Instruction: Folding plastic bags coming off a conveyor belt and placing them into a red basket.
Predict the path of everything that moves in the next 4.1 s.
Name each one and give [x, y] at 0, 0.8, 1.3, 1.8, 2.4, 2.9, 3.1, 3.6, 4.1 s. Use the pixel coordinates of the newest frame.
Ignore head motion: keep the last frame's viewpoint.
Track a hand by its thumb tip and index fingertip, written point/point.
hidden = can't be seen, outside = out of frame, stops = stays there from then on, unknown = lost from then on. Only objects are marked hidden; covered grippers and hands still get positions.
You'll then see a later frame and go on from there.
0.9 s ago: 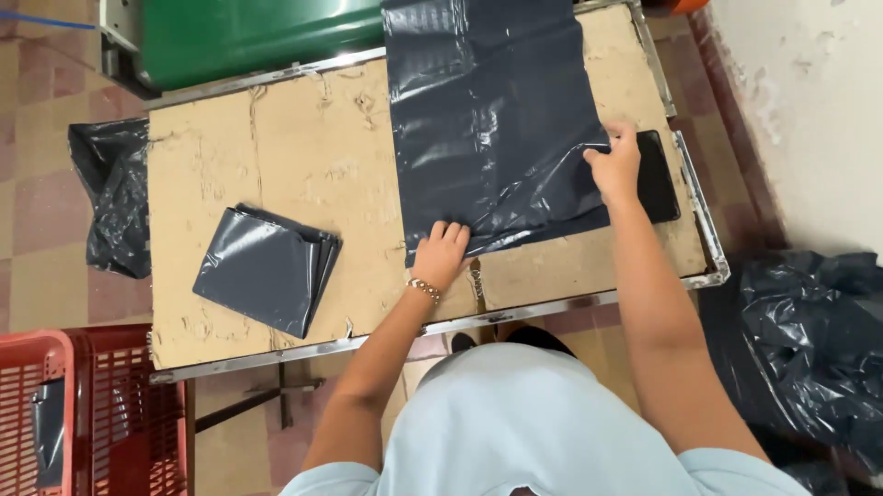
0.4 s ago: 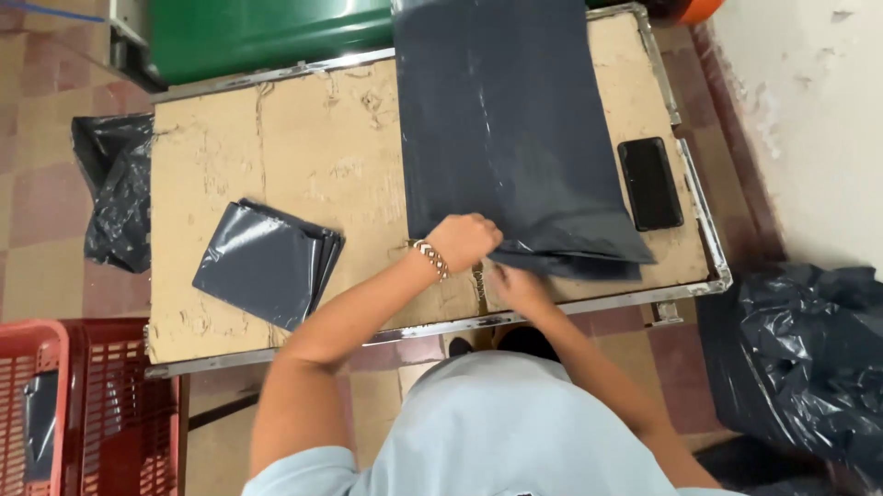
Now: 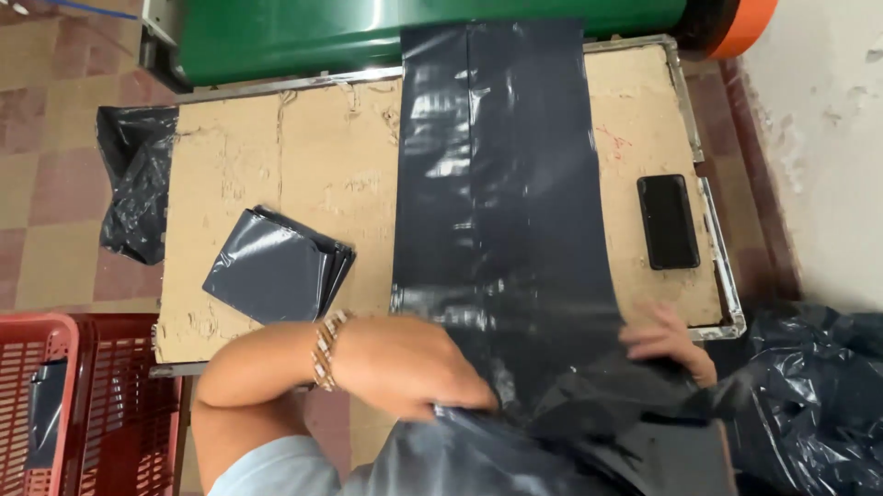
black plastic bag: [508, 262] [494, 164] [507, 155] [500, 169] [509, 153] [509, 224] [509, 223] [516, 232] [552, 260]
left hand: [456, 408]/[481, 401] [415, 233]/[395, 244] [411, 265]/[404, 268] [503, 207]/[490, 173] [457, 133]/[474, 140] [420, 181]/[417, 181] [414, 207]/[398, 191] [479, 316]/[468, 307] [507, 223]/[497, 227]
right hand: [606, 345]/[591, 338] [583, 187]/[600, 186] [604, 233]/[629, 212] [566, 137]/[608, 112] [554, 75]/[566, 64] [600, 219]/[593, 232] [610, 246]/[597, 240] [494, 324]/[483, 286] [580, 314]/[565, 315]

